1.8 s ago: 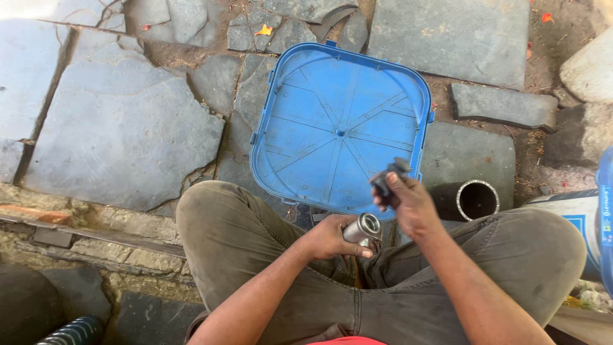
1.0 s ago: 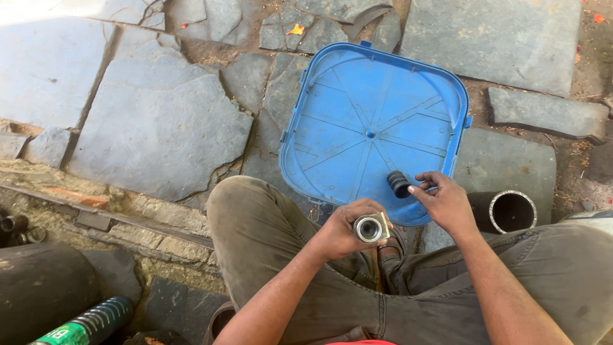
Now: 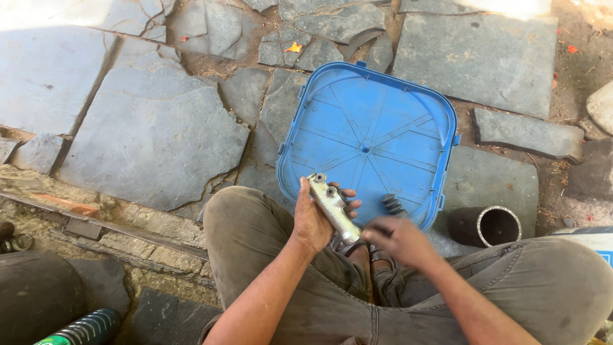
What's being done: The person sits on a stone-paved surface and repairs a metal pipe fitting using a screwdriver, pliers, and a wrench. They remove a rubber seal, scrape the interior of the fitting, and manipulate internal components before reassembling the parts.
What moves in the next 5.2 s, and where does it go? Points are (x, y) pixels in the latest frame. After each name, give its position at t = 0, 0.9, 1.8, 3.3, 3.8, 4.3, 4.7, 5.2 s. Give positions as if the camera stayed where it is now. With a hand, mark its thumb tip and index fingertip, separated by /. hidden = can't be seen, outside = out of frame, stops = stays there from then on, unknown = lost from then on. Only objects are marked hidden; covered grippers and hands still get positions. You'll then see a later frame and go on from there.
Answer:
silver metal cylinder fitting: (334, 208) (350, 207) (330, 201) (368, 206) (362, 200) (363, 196) stops
green-handled screwdriver: hidden hidden hidden outside (421, 223) (407, 223) (394, 232) (398, 234)
small black rubber seal: hidden (346, 211) hidden (360, 206) (373, 201) (371, 199) (370, 203) (372, 209)
left hand: (297, 177)/(335, 184) (313, 182)/(347, 186) (300, 174)/(322, 174) (355, 182)/(379, 190) (372, 183)/(371, 179) (374, 174)/(373, 175) (372, 183)/(374, 180) (385, 185)/(381, 181)
right hand: (364, 235)/(366, 232) (361, 241)/(377, 221) (444, 238)/(448, 230) outside (419, 228)/(410, 211) (402, 236)/(400, 211) (388, 245)/(391, 223) (391, 245)/(385, 233)

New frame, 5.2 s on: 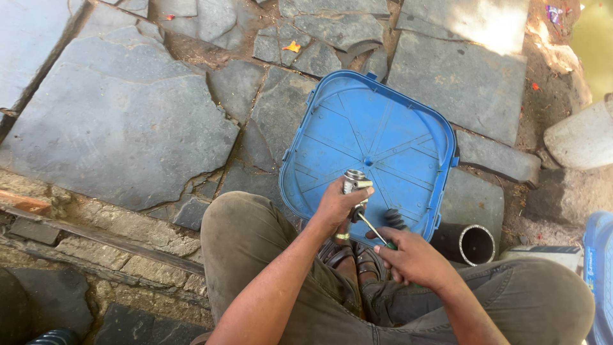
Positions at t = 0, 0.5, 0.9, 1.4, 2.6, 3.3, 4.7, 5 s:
silver metal cylinder fitting: (351, 201) (332, 198) (377, 122) (343, 178) (386, 172) (375, 168) (367, 170) (364, 170)
green-handled screwdriver: (381, 238) (403, 229) (348, 228) (381, 250) (393, 215) (404, 209) (384, 202) (377, 199)
small black rubber seal: (356, 213) (342, 199) (389, 119) (353, 174) hidden (383, 172) (370, 173) (367, 172)
left hand: (370, 189)/(365, 184) (347, 172)/(340, 166) (402, 77)/(387, 76) (360, 153)/(348, 153) (395, 171)/(390, 169) (378, 160)/(372, 152) (369, 147)/(356, 152) (364, 146)/(353, 152)
right hand: (376, 249)/(368, 237) (407, 246)/(406, 237) (355, 232)/(357, 215) (398, 258)/(392, 247) (392, 215)/(384, 195) (407, 221)/(400, 197) (383, 208)/(381, 209) (377, 209)/(378, 207)

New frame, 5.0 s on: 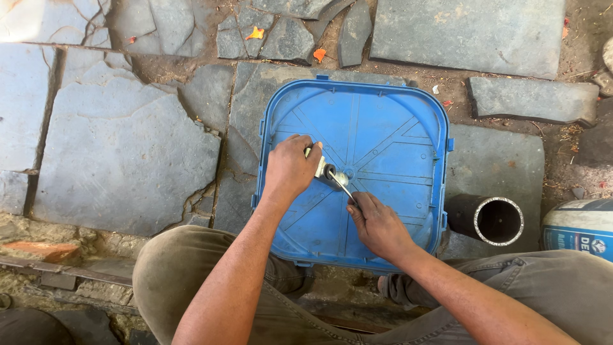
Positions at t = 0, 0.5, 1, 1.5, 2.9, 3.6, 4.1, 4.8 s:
green-handled screwdriver: (350, 196) (345, 195) (355, 191) (356, 193) (370, 186) (365, 194) (365, 191) (359, 184)
right hand: (349, 208)/(353, 204) (344, 206)/(348, 202) (356, 201)/(361, 205) (356, 201)/(365, 204) (364, 198)/(364, 187) (361, 206)/(357, 178) (358, 200)/(350, 170) (365, 202)/(356, 172)

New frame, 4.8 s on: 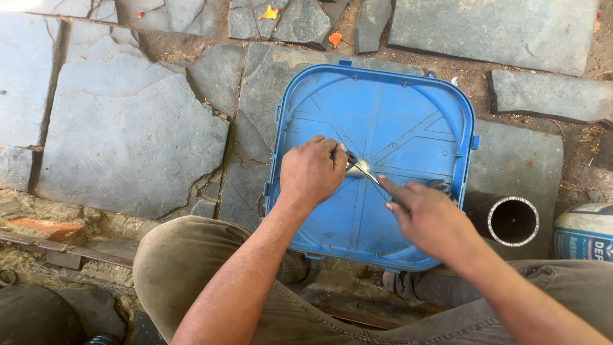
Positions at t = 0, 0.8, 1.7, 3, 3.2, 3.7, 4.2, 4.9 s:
silver metal cylinder fitting: (350, 166) (356, 164) (366, 164) (365, 161) (363, 162) (362, 159) (361, 162) (345, 170)
green-handled screwdriver: (378, 183) (391, 189) (406, 198) (375, 191) (372, 191) (367, 187) (402, 176) (375, 183)
small black rubber seal: (351, 158) (356, 164) (367, 165) (360, 151) (357, 152) (354, 147) (354, 152) (343, 160)
left hand: (342, 146)/(334, 157) (343, 158)/(334, 165) (336, 163)/(335, 162) (330, 152)/(342, 142) (328, 153)/(342, 147) (327, 149)/(338, 140) (329, 148)/(333, 134) (332, 145)/(332, 143)
right hand: (384, 202)/(377, 171) (393, 201)/(378, 182) (387, 193)/(371, 182) (356, 199)/(359, 170) (356, 204)/(356, 176) (352, 197)/(354, 170) (380, 188)/(390, 186) (376, 189)/(386, 162)

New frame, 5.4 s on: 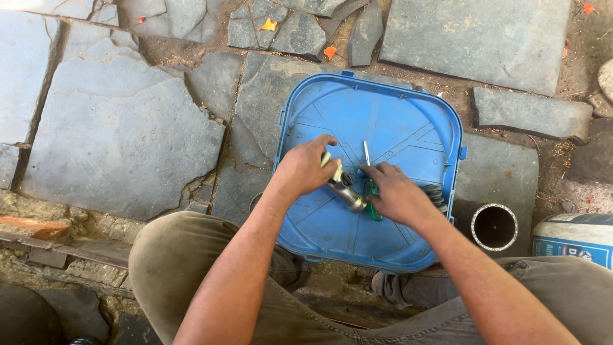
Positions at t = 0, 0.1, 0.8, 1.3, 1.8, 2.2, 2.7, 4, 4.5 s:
silver metal cylinder fitting: (341, 185) (337, 179) (345, 173) (348, 178) (348, 178) (348, 178) (348, 178) (359, 194) (359, 195)
blue square plastic lid: (365, 172) (365, 172) (365, 172) (359, 165) (359, 157) (356, 174) (356, 187) (359, 174) (359, 174)
small black rubber seal: (347, 178) (341, 171) (359, 167) (359, 167) (359, 167) (359, 167) (359, 167) (366, 169) (373, 166)
left hand: (336, 161)/(331, 144) (332, 154)/(329, 142) (333, 157)/(336, 125) (288, 149)/(295, 155) (282, 139)/(293, 148) (281, 162)/(292, 170) (289, 162)/(260, 134) (352, 209)/(357, 179) (355, 200)/(362, 171)
right hand: (368, 201)/(364, 165) (367, 199)/(362, 161) (391, 172)/(403, 139) (423, 164)/(416, 172) (434, 146)/(421, 164) (430, 152)/(418, 166) (421, 162)/(447, 144) (366, 184)/(364, 193) (377, 174)/(372, 181)

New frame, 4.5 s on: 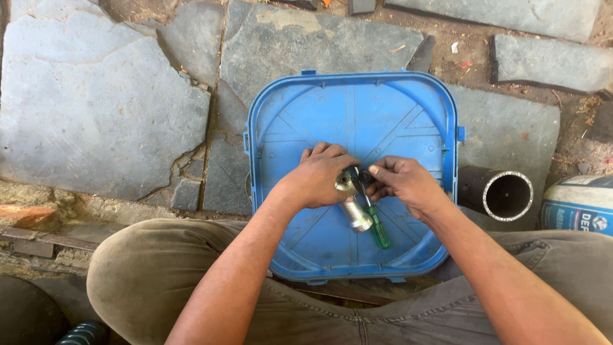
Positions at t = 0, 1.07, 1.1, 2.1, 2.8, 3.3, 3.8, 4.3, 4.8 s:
small black rubber seal: (367, 177) (367, 165) (367, 166) (369, 162) (371, 162) (369, 163) (370, 160) (375, 163) (360, 177)
left hand: (348, 201)/(356, 167) (365, 176)/(359, 165) (366, 176)/(359, 165) (371, 176)/(367, 156) (368, 175)/(368, 150) (367, 176)/(372, 152) (365, 175)/(370, 151) (366, 170)/(368, 149) (361, 160)/(359, 140)
right hand: (373, 168)/(368, 175) (377, 164)/(368, 156) (376, 164)/(368, 156) (376, 171)/(373, 155) (380, 167)/(375, 155) (387, 158)/(377, 156) (382, 166)/(382, 154) stops

